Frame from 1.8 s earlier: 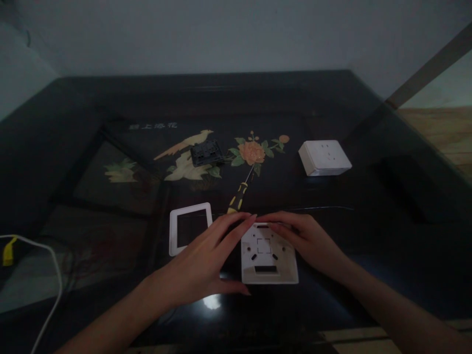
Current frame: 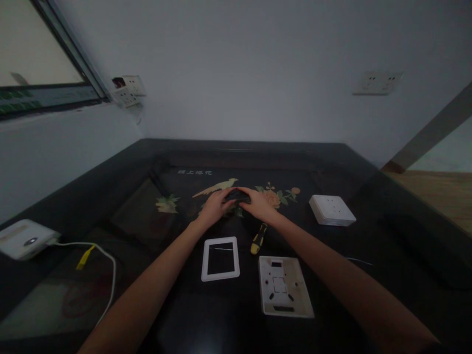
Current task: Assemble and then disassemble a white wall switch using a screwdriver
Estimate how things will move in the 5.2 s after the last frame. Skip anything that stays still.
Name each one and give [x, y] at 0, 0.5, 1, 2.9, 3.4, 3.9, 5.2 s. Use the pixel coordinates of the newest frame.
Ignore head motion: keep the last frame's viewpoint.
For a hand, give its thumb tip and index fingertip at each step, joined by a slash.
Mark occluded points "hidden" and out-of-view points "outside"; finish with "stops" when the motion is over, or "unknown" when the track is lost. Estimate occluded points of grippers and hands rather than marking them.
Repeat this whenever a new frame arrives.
black switch module: [240, 200] [261, 212] [238, 226] [251, 238] [250, 237] [250, 236] [254, 246]
yellow and black screwdriver: [260, 234] [260, 234] [259, 238] hidden [311, 239] hidden [284, 242]
white switch rocker cap: hidden [263, 209] [240, 229] [252, 246] [251, 244] [249, 242] [258, 252]
white switch rocker cap: hidden [254, 216] [228, 227] [238, 243] [237, 242] [238, 242] [242, 247]

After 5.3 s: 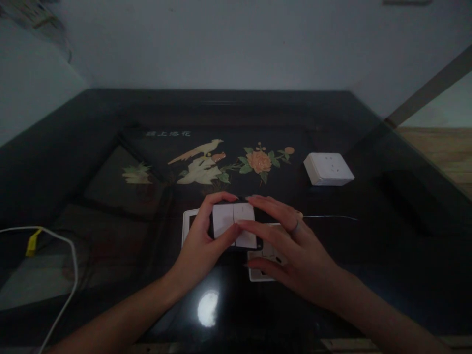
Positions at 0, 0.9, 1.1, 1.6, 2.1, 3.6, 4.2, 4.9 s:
black switch module: [236, 223] [238, 208] [249, 215] [312, 205] [308, 213] [270, 251] stops
yellow and black screwdriver: [275, 210] [275, 210] [275, 210] hidden hidden [187, 245] [191, 251] [197, 256]
white switch rocker cap: [245, 222] [275, 186] stops
white switch rocker cap: [223, 222] [228, 211] [239, 216] [311, 205] [304, 212] [261, 252] stops
left hand: [242, 221]/[233, 202] [242, 218]/[223, 182] [253, 225]/[233, 182] [297, 198]/[301, 175] [269, 203]/[276, 201] [198, 249]/[161, 231] [190, 247]/[180, 245] [190, 248]/[188, 253]
right hand: [253, 253]/[245, 224] [280, 195]/[277, 182] [273, 238]/[269, 189] [307, 221]/[317, 179] [305, 237]/[310, 185] [269, 278]/[264, 229] [269, 276]/[264, 227] [268, 274]/[263, 229]

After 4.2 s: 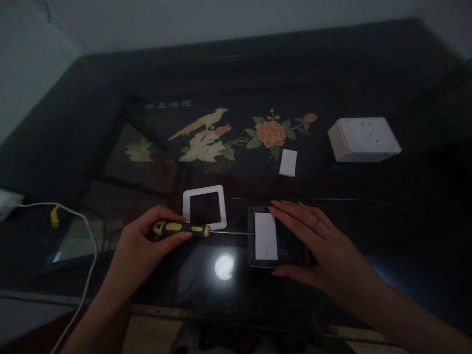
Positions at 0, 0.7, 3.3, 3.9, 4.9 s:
yellow and black screwdriver: [193, 230] [201, 234] hidden [200, 239] [198, 236]
left hand: [189, 228]/[180, 225] [190, 228]/[190, 232] unknown

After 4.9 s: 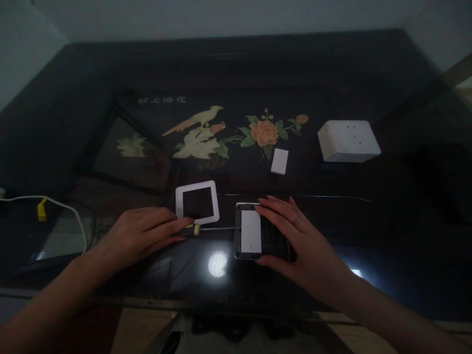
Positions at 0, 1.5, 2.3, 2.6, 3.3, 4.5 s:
yellow and black screwdriver: [191, 230] [206, 209] [184, 189] [185, 187] [263, 185] [299, 189]
white switch rocker cap: [251, 231] [202, 256] [248, 162] [239, 159] stops
left hand: [180, 233]/[192, 224] [203, 211]/[211, 206] [185, 195]/[191, 187] [186, 193]/[188, 182] [259, 206]/[250, 180] [241, 252]/[249, 210]
right hand: [259, 252]/[256, 210] [197, 270]/[206, 237] [246, 174]/[241, 155] [238, 166]/[237, 154] [273, 186]/[255, 168] [290, 209]/[286, 193]

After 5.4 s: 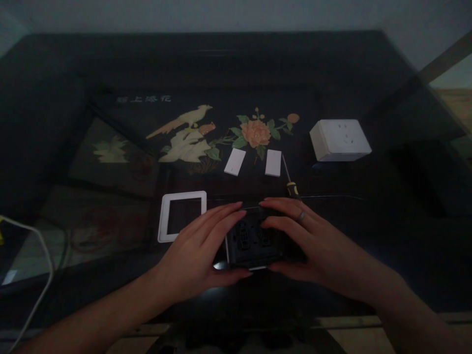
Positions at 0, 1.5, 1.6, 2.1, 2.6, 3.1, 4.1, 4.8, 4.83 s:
black switch module: [253, 238] [258, 232] [266, 226] [289, 224] [270, 223] [265, 195] [253, 236] [254, 241] [254, 243]
white open switch back box: [254, 242] [255, 239] [254, 240] [255, 236] [246, 255] [246, 255] [246, 255] [251, 239] [251, 238]
left hand: [246, 265]/[244, 214] [236, 267]/[238, 193] [236, 267]/[237, 192] [240, 270]/[241, 197] [267, 251]/[254, 168] [246, 198]/[247, 165] [236, 208]/[248, 199] [248, 271]/[244, 208] [248, 271]/[244, 208]
right hand: [275, 254]/[262, 228] [272, 253]/[266, 217] [276, 250]/[275, 210] [318, 248]/[305, 199] [281, 242]/[284, 185] [287, 220]/[290, 183] [274, 267]/[259, 218] [272, 270]/[259, 224] [272, 270]/[259, 223]

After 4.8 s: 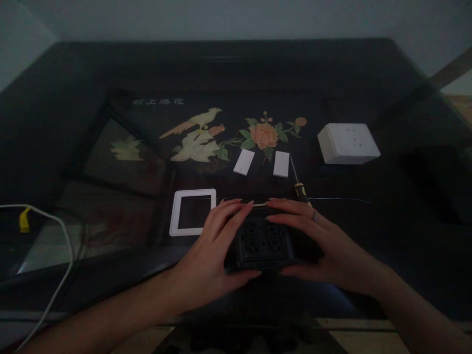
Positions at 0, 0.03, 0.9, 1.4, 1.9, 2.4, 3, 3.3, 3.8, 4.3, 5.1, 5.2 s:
black switch module: [263, 239] [264, 240] [262, 235] stops
small metal screw: hidden hidden [266, 161] [266, 161] [266, 161] [266, 161] [266, 161] [266, 161] [263, 158] [261, 156] [231, 218] [236, 227]
left hand: [256, 269]/[255, 206] [256, 268]/[255, 206] [249, 261]/[254, 203] [245, 256]/[253, 201] [246, 255]/[253, 203] [248, 254]/[254, 209] [247, 255]/[254, 209] [244, 255]/[253, 210] [233, 231]/[247, 208] [227, 222]/[244, 211] [227, 217]/[230, 223] [234, 222]/[235, 227]
right hand: [280, 268]/[269, 222] [281, 268]/[269, 221] [284, 258]/[267, 215] [287, 254]/[275, 200] [287, 254]/[277, 199] [286, 254]/[276, 202] [286, 253]/[275, 206] [285, 252]/[273, 206] [286, 176]/[274, 171] [269, 155]/[263, 160] [235, 224]/[233, 217] [239, 227]/[239, 225]

